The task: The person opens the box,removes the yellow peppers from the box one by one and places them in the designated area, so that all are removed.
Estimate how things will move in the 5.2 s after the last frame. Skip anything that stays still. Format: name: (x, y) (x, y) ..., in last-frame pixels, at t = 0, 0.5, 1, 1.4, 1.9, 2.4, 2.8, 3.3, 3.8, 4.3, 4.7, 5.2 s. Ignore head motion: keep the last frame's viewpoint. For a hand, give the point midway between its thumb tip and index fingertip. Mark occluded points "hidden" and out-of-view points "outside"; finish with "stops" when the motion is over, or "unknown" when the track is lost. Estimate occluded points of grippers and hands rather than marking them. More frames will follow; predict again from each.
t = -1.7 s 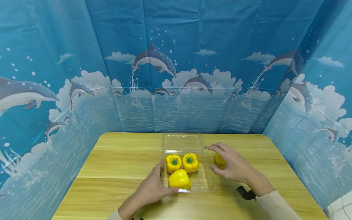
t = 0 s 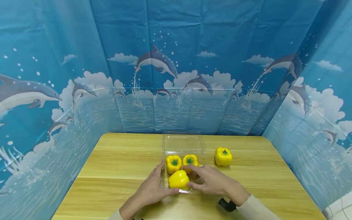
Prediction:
yellow bell pepper: (178, 180) (178, 180) (178, 180) (178, 180) (179, 180) (180, 180) (181, 179) (184, 176) (185, 174) (186, 173) (188, 171) (191, 169)
right hand: (190, 177) (187, 178) (186, 179) (187, 180) (188, 180) (189, 179) (190, 178) (193, 174) (194, 172) (196, 170) (197, 169) (199, 167)

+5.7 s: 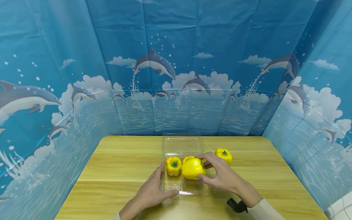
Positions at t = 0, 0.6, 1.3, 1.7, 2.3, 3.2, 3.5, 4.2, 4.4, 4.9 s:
yellow bell pepper: (193, 169) (195, 168) (200, 165) (203, 163) (206, 161) (213, 157) (216, 155) (228, 150) (231, 149) (239, 147)
right hand: (201, 166) (203, 165) (207, 161) (209, 160) (213, 157) (220, 154) (224, 152) (236, 147) (240, 146) (246, 144)

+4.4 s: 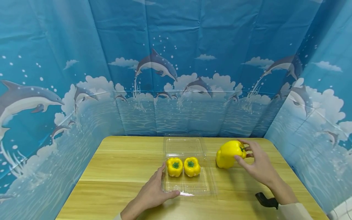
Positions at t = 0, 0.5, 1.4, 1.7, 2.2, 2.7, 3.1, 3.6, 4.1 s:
yellow bell pepper: (233, 150) (241, 148) (246, 151) (246, 153) (243, 158) stops
right hand: (241, 148) (248, 146) (253, 149) (251, 151) (248, 156) stops

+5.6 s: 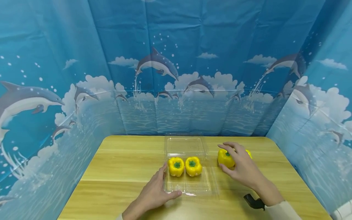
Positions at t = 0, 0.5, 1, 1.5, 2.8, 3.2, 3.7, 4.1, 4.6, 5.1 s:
yellow bell pepper: (193, 166) (193, 166) (193, 166) (193, 166) (193, 167) (195, 167) (196, 167) (197, 167) (198, 166) (202, 164)
right hand: (224, 155) (212, 158) (204, 160) (198, 162) (195, 167) (197, 167) (198, 167) (199, 166) (200, 165) (203, 164)

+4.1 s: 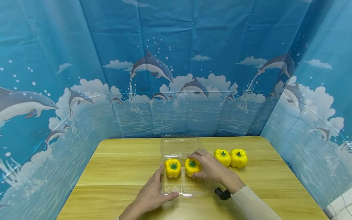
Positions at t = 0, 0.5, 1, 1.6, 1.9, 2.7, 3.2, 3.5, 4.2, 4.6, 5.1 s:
yellow bell pepper: (193, 167) (195, 166) (197, 164) (203, 163) (207, 162) (215, 162) (219, 163) (221, 164) (222, 169) (223, 171) (223, 174)
right hand: (195, 166) (196, 165) (199, 164) (205, 162) (208, 162) (216, 162) (221, 163) (222, 164) (224, 169) (224, 171) (224, 174)

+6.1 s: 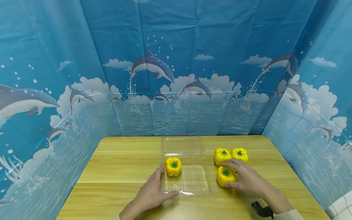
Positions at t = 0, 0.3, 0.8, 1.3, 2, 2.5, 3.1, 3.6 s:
right hand: (227, 175) (227, 175) (227, 177) (227, 177) (226, 175) (222, 172) (209, 167) (195, 164)

